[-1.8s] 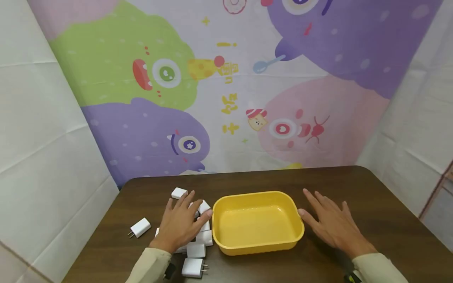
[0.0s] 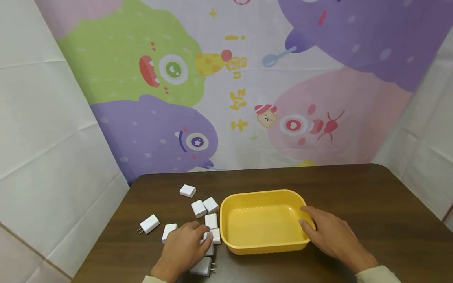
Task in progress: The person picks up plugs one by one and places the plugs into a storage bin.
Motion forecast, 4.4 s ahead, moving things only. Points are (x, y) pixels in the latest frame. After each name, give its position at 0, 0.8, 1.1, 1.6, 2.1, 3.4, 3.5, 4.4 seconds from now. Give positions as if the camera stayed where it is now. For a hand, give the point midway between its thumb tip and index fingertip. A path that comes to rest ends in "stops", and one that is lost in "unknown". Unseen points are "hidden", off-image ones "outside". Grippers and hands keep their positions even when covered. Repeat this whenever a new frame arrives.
white charger plug: (208, 249) (207, 247) (206, 247) (207, 239) (208, 229) (280, 227) (284, 229) (296, 229)
left hand: (209, 229) (210, 240) (208, 241) (209, 230) (209, 220) (273, 218) (276, 220) (292, 220)

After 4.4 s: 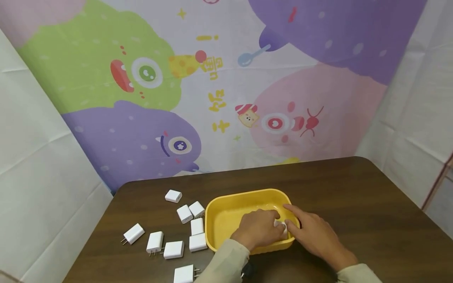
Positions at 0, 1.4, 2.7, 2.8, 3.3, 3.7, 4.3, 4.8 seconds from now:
left hand: (276, 219) (236, 210) (199, 213) (197, 216) (188, 224) (183, 231) (180, 244) (179, 248)

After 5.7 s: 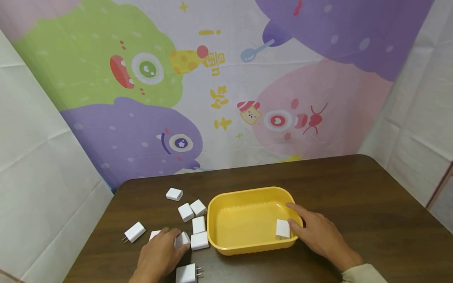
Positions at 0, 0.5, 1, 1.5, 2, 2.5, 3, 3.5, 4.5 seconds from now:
white charger plug: (182, 241) (182, 232) (189, 223) (203, 218) (213, 213) (224, 211) (235, 205) (245, 203) (264, 206)
left hand: (185, 235) (184, 227) (190, 218) (201, 214) (212, 209) (220, 208) (232, 203) (242, 201) (256, 205)

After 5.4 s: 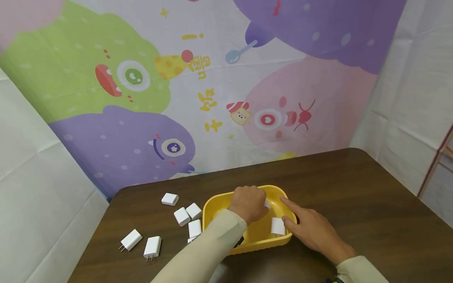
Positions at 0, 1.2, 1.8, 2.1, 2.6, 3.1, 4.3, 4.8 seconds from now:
left hand: (258, 204) (249, 198) (237, 205) (233, 204) (209, 206) (192, 215) (195, 233) (199, 235)

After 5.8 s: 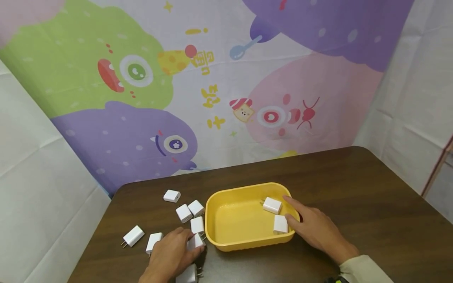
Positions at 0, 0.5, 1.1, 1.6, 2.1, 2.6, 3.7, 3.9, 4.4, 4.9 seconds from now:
white charger plug: (195, 243) (193, 235) (192, 223) (202, 219) (216, 217) (224, 217) (244, 219) (244, 216) (246, 206) (248, 200)
left hand: (198, 240) (196, 232) (193, 223) (203, 218) (214, 217) (221, 216) (237, 219) (237, 216) (240, 207) (241, 202)

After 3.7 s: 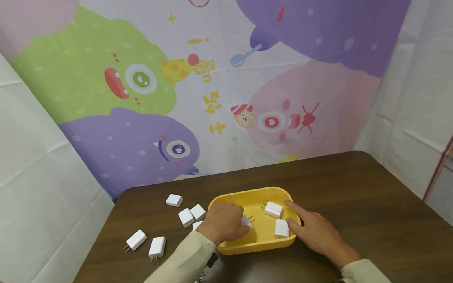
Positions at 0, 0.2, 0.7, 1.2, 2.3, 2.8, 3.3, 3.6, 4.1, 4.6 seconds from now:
white charger plug: (245, 222) (245, 219) (247, 209) (250, 204) (253, 211) stops
left hand: (239, 222) (238, 219) (241, 210) (243, 205) (243, 206) (236, 201) (222, 200) (212, 209) (196, 240) (198, 258)

